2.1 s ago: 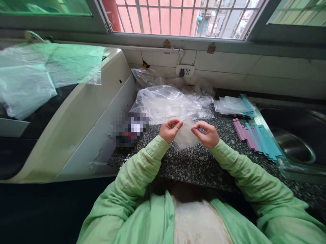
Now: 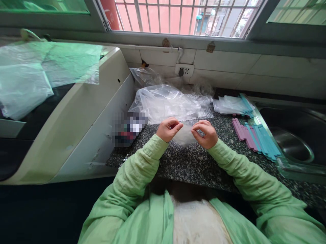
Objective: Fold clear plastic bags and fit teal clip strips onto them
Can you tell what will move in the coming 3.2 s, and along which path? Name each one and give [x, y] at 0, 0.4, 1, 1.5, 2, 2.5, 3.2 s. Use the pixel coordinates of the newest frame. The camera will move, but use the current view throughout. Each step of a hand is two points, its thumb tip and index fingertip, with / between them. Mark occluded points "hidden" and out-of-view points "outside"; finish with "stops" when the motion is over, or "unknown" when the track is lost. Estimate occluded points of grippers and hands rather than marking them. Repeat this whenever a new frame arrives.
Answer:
left hand: [186, 124]/[178, 129] [185, 125]/[181, 129] [185, 126]/[181, 131] [188, 127]/[183, 130] [186, 126]/[182, 129] [185, 124]/[180, 127] [181, 120]/[177, 123]

